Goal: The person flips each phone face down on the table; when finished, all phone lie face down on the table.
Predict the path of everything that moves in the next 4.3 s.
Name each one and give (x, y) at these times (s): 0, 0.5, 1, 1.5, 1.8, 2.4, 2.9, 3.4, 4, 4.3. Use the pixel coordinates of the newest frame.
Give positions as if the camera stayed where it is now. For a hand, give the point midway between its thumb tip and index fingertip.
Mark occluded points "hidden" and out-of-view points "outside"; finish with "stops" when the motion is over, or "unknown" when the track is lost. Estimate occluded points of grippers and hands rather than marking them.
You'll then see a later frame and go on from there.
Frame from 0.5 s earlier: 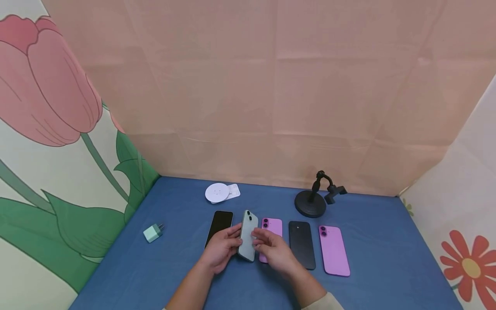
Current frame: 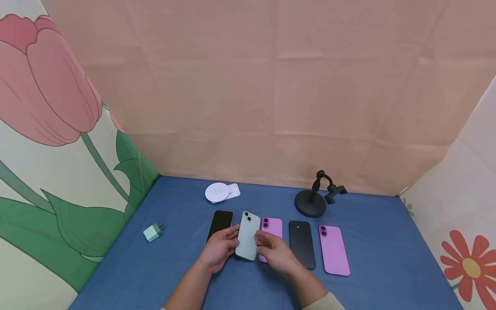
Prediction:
left hand: (237, 233) (234, 233) (233, 232) (231, 233) (231, 230) (215, 227) (205, 226) (203, 227) (200, 226) (199, 223)
right hand: (252, 241) (252, 242) (251, 243) (251, 242) (248, 240) (236, 239) (226, 240) (222, 242) stops

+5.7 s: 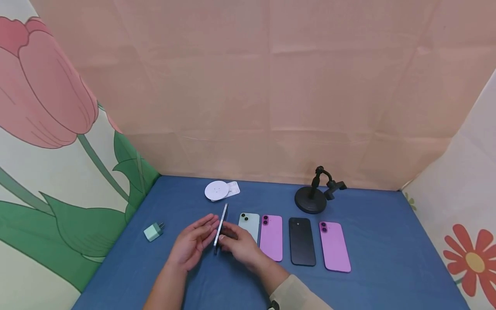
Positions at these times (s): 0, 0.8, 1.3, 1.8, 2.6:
right hand: (217, 230) (229, 229) (231, 232) (227, 234) (224, 239)

